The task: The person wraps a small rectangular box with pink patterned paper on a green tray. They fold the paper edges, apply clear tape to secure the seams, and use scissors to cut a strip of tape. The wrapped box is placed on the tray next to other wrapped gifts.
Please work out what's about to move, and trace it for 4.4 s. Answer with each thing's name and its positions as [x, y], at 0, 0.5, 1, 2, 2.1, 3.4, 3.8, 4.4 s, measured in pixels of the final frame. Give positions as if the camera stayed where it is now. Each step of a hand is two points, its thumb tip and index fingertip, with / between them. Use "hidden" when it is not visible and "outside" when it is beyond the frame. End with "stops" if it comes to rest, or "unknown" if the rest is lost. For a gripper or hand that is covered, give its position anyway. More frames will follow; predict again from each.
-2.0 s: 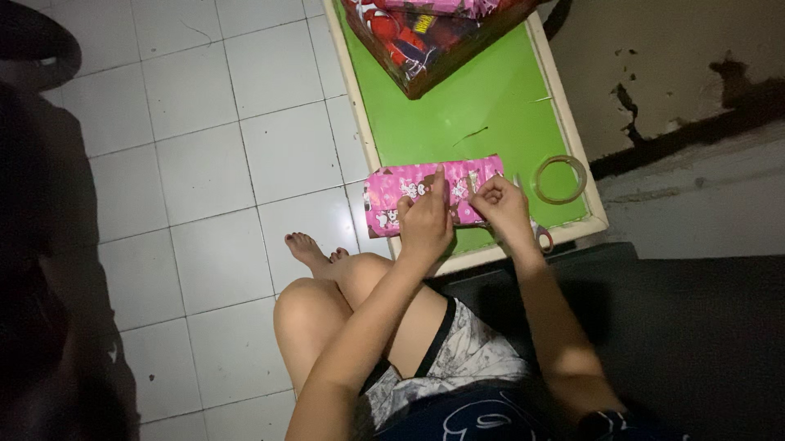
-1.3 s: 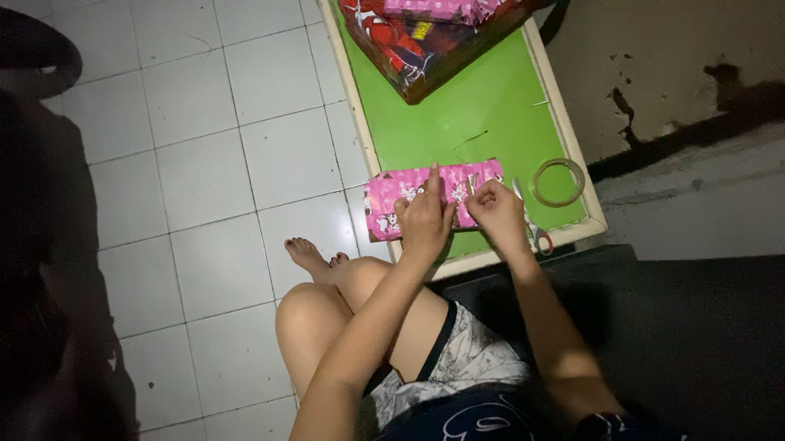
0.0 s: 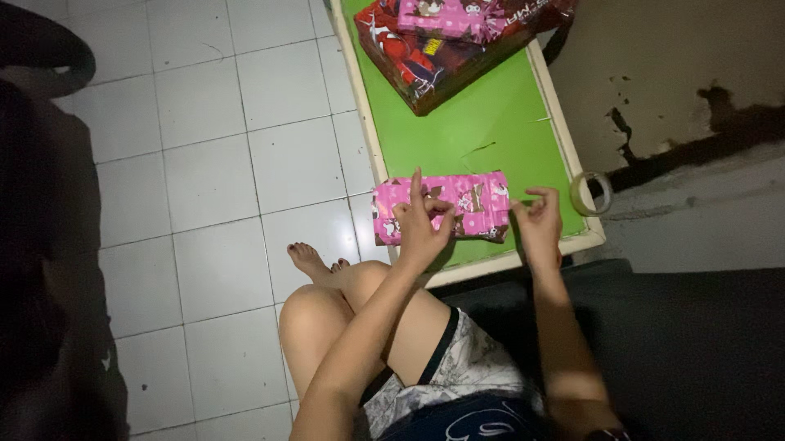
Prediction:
pink patterned wrapping paper: [442, 207] [450, 204] [469, 190] [481, 206] stops
left hand: [454, 211]/[415, 170] [445, 205]/[407, 166] [498, 209]/[475, 157] [560, 138]/[562, 96] [557, 159]/[557, 125] [590, 164]/[593, 120] [573, 170]/[573, 132] [534, 177]/[507, 137]
right hand: [509, 206]/[526, 195] [530, 204]/[541, 189] [574, 184]/[579, 192] [560, 179]/[559, 180] [569, 195]/[566, 198] [535, 207]/[535, 212] [541, 205]/[542, 209] [556, 207]/[559, 211]

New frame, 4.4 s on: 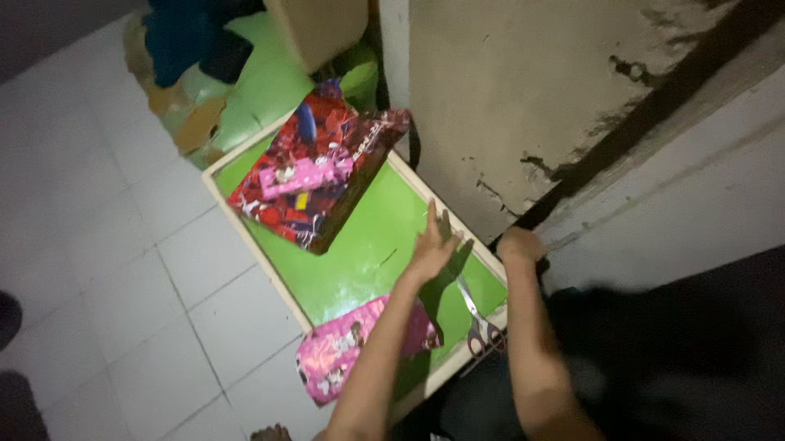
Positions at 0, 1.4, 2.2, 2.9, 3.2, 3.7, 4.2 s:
strip of clear tape: hidden [413, 328] [392, 340] [394, 322] [398, 316] [393, 308] [401, 286]
left hand: [462, 234]/[428, 201] [336, 379]/[340, 287] [400, 371]/[328, 304] [345, 337]/[369, 287] [382, 334]/[389, 313] [375, 319]/[373, 317] [375, 295]/[370, 280]
right hand: [507, 243]/[513, 244] [415, 322]/[408, 312] [403, 345]/[403, 338] [414, 322]/[417, 317] [414, 315]/[417, 309] [413, 301]/[421, 295] [424, 268]/[430, 251]

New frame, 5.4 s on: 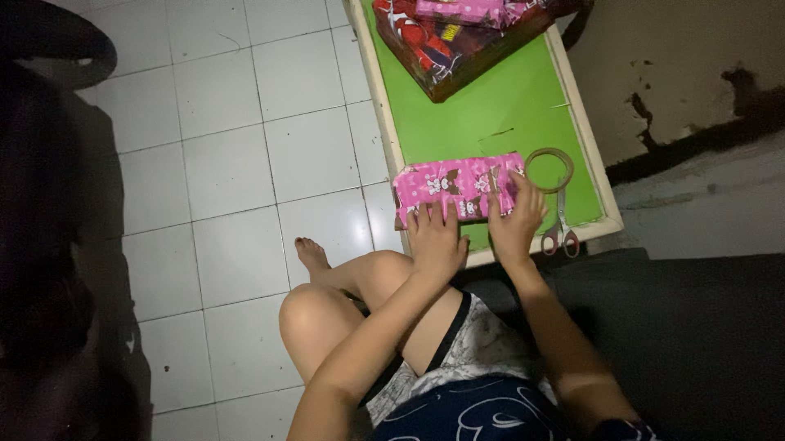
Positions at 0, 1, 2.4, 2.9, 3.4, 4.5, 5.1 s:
strip of clear tape: [471, 209] [462, 194] [460, 199] [458, 197] [455, 200] hidden hidden
left hand: [465, 238]/[448, 201] [442, 191]/[452, 197] [444, 199]/[438, 206] [446, 200]/[432, 206] [445, 201]/[432, 212] [435, 208]/[421, 192] [424, 192]/[357, 196]
right hand: [491, 195]/[510, 175] [478, 197]/[485, 179] [472, 194]/[480, 184] [471, 192]/[481, 172] [466, 195]/[509, 167] [484, 191]/[518, 176] [507, 178]/[506, 170]

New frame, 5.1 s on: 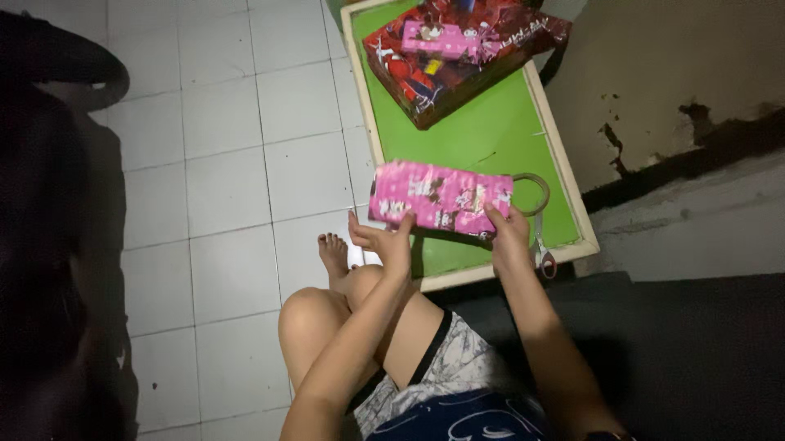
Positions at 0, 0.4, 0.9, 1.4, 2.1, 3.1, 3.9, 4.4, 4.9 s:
pink patterned wrapping paper: [442, 200] [411, 184] [418, 186] [422, 185] [442, 191] [446, 207] [436, 220] [428, 221] [442, 204]
left hand: [412, 212]/[349, 214] [406, 204]/[399, 189] [403, 202]/[414, 196] [402, 200]/[410, 187] [363, 185]/[367, 184] [385, 209]/[384, 206] [380, 199]/[379, 195] [375, 198]/[375, 193] [375, 194]/[371, 190]
right hand: [488, 203]/[488, 196] [499, 212]/[481, 210] [463, 227]/[476, 213] [463, 223]/[471, 207] [496, 218]/[492, 208] [497, 235]/[506, 206] [501, 224]/[501, 213] [505, 216]/[497, 205] [519, 205]/[507, 202]

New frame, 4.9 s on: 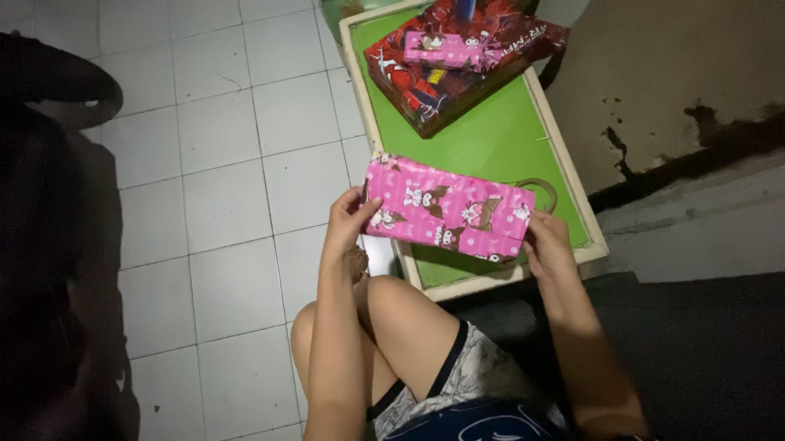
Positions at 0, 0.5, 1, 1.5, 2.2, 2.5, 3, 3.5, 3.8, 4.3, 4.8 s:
pink patterned wrapping paper: [448, 208] [425, 199] [393, 176] [403, 191] [454, 175] [441, 189] [437, 192] [435, 189] [435, 193] [432, 222] [436, 235]
small brown cardboard box: hidden [506, 226] [549, 186] [485, 133] [485, 133] [485, 133] [484, 133] [500, 140] [509, 140] stops
left hand: [380, 199]/[376, 195] [355, 190]/[353, 190] [333, 185]/[330, 186] [346, 193]/[342, 191] [399, 192]/[383, 184] [429, 217]/[408, 198] [443, 227]/[416, 189] [438, 218]/[403, 190] [416, 208]/[383, 193] [379, 188]/[371, 189] [376, 190]/[370, 208]
right hand: [524, 209]/[512, 206] [529, 214]/[521, 210] [596, 196]/[588, 189] [543, 181]/[559, 171] [486, 210]/[495, 200] [460, 230]/[484, 214] [462, 179]/[465, 154] [479, 186]/[489, 159] [461, 214]/[482, 206] [476, 234]/[472, 207] [481, 237]/[489, 229]

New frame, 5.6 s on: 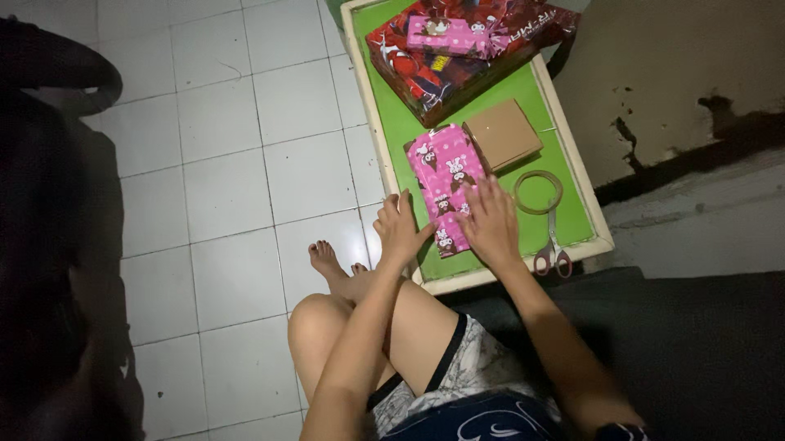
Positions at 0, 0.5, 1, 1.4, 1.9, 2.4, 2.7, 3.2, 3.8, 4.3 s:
pink patterned wrapping paper: [450, 187] [454, 202] [455, 205] [457, 211] [457, 208] [463, 207] [464, 210] [475, 223] [482, 235] [484, 204]
left hand: [437, 227]/[404, 190] [413, 202]/[402, 201] [395, 181]/[394, 180] [394, 180]/[392, 181] [386, 182]/[382, 191] [429, 186]/[429, 185] [454, 199]/[439, 169] [441, 210]/[443, 215] [438, 210]/[443, 216] [436, 217]/[438, 217]
right hand: [454, 213]/[467, 181] [444, 232]/[438, 199] [438, 229]/[441, 207] [433, 241]/[434, 211] [430, 251]/[427, 218] [452, 195]/[461, 156] [446, 169]/[446, 159] [457, 157]/[458, 149] [450, 161]/[451, 154] [462, 118]/[464, 108]

